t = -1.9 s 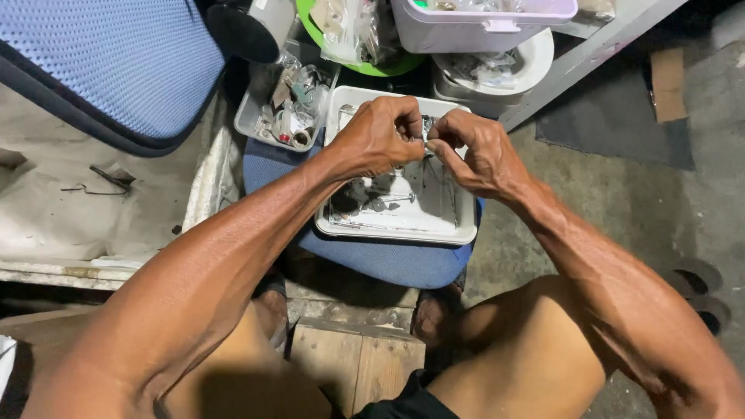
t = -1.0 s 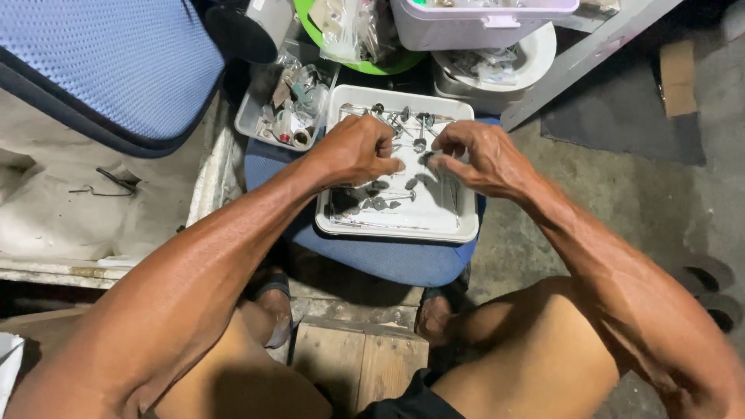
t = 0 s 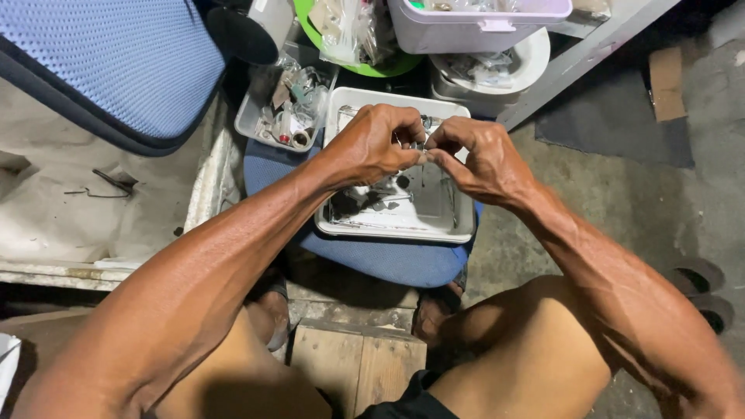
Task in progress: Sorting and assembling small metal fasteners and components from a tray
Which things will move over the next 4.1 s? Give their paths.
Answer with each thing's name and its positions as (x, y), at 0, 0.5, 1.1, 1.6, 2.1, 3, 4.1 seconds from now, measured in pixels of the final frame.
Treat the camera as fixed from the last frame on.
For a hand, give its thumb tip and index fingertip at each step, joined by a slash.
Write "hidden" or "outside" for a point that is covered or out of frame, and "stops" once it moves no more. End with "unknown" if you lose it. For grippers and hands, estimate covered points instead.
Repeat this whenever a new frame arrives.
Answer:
small metal pin with disc head: (421, 151) (434, 138) (433, 138) (418, 162) hidden hidden hidden
left hand: (420, 156)/(426, 148) (432, 141)/(428, 135) (436, 138)/(428, 131) (405, 160)/(397, 160) (388, 166)/(379, 162) (408, 147)/(411, 154) (411, 174)/(397, 168)
right hand: (429, 153)/(433, 153) (444, 137)/(445, 138) (427, 146)/(424, 120) (428, 166)/(427, 160) (430, 151)/(424, 144) (440, 149)/(436, 132) (440, 159)/(439, 155)

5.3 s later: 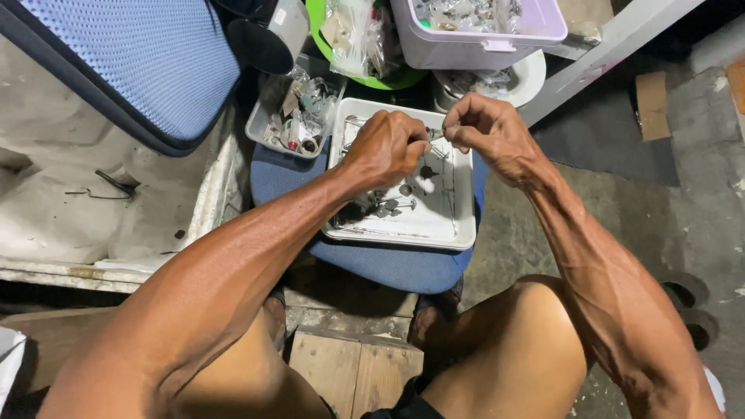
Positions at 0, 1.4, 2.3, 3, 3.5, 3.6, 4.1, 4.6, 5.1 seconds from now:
left hand: (423, 148)/(427, 155) (378, 171)/(383, 171) (421, 128)/(419, 119) (423, 136)/(419, 136) (392, 168)/(391, 171) (378, 157)/(384, 157) (388, 154)/(382, 161) (418, 149)/(414, 153) (419, 150)/(411, 155)
right hand: (449, 134)/(444, 124) (442, 169)/(438, 159) (447, 144)/(449, 141) (431, 142)/(428, 128) (432, 181)/(439, 167) (430, 181)/(434, 165) (441, 166)/(442, 160) (423, 155)/(430, 152) (430, 165)/(432, 161)

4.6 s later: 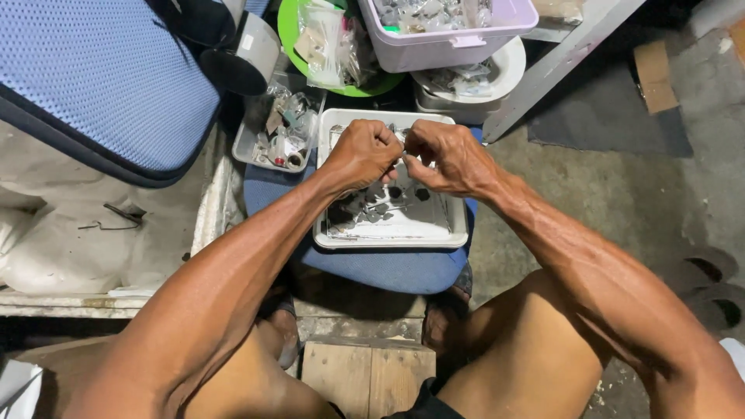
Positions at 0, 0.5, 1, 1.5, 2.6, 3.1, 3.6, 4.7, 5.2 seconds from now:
small metal pin with disc head: (403, 152) (406, 149) (409, 152) (407, 189) hidden hidden hidden hidden hidden
left hand: (401, 151)/(397, 155) (403, 151)/(397, 157) (407, 150)/(405, 152) (369, 135)/(375, 139) (387, 151)/(395, 135) (394, 155)/(388, 146) (410, 149)/(401, 146) (363, 150)/(366, 144) (406, 153)/(401, 152)
right hand: (407, 156)/(413, 152) (413, 165)/(414, 161) (413, 161)/(415, 148) (421, 186)/(415, 172) (409, 160)/(409, 152) (399, 150)/(402, 149) (403, 158)/(401, 134) (436, 172)/(435, 169) (426, 164)/(416, 145)

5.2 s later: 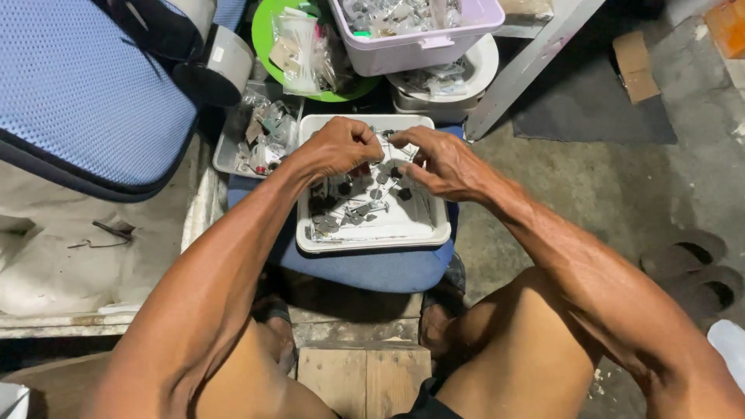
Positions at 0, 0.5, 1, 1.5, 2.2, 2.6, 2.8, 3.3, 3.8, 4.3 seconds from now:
small metal pin with disc head: (385, 142) (385, 141) (391, 152) (393, 160) hidden hidden hidden hidden hidden hidden
left hand: (384, 155)/(379, 155) (377, 145)/(375, 131) (389, 159)/(388, 149) (394, 154)/(382, 150) (359, 174)/(355, 178) (355, 167)/(351, 171) (361, 164)/(360, 154) (371, 162)/(371, 155) (384, 143)/(374, 160) (378, 162)/(369, 179)
right hand: (402, 164)/(391, 147) (397, 147)/(397, 149) (392, 153)/(395, 154) (397, 163)/(398, 153) (398, 162)/(395, 154) (408, 149)/(403, 144) (399, 145)/(392, 144) (391, 150)/(384, 144) (381, 158)/(372, 142) (394, 163)/(394, 163)

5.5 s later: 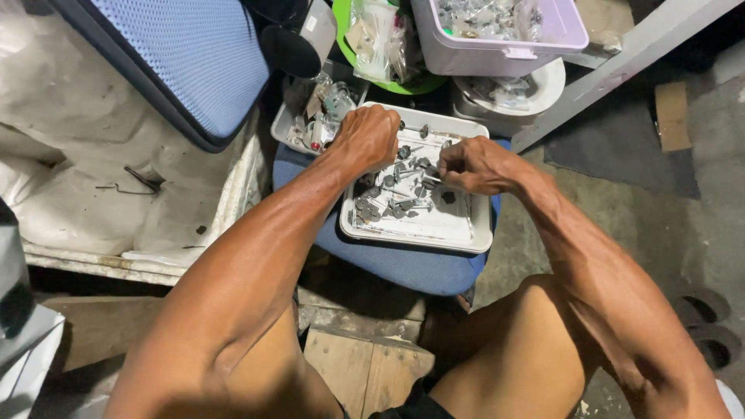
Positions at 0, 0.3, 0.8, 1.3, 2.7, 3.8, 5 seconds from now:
small metal pin with disc head: hidden hidden (428, 129) (458, 130) hidden hidden hidden
left hand: (391, 141)/(386, 140) (391, 145)/(389, 147) (429, 130)/(417, 126) (458, 127)/(442, 131) (413, 140)/(416, 146) (430, 142)/(433, 135) (409, 147)/(407, 150)
right hand: (448, 181)/(451, 183) (436, 158)/(430, 150) (443, 148)/(440, 142) (466, 131)/(468, 133) (454, 152)/(445, 137) (455, 136)/(455, 139) (429, 171)/(428, 166)

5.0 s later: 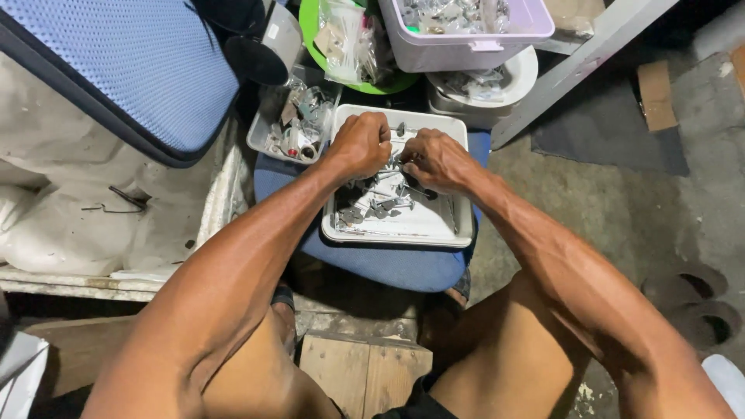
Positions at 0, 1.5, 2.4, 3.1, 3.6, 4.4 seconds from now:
left hand: (385, 147)/(384, 150) (415, 132)/(416, 133) (392, 112)/(388, 120) (400, 128)/(406, 134) (416, 126)/(399, 118) (378, 129)/(371, 127)
right hand: (408, 170)/(408, 164) (421, 141)/(416, 114) (408, 152)/(407, 136) (426, 127)/(424, 115) (414, 131)/(412, 123) (443, 161)/(439, 154)

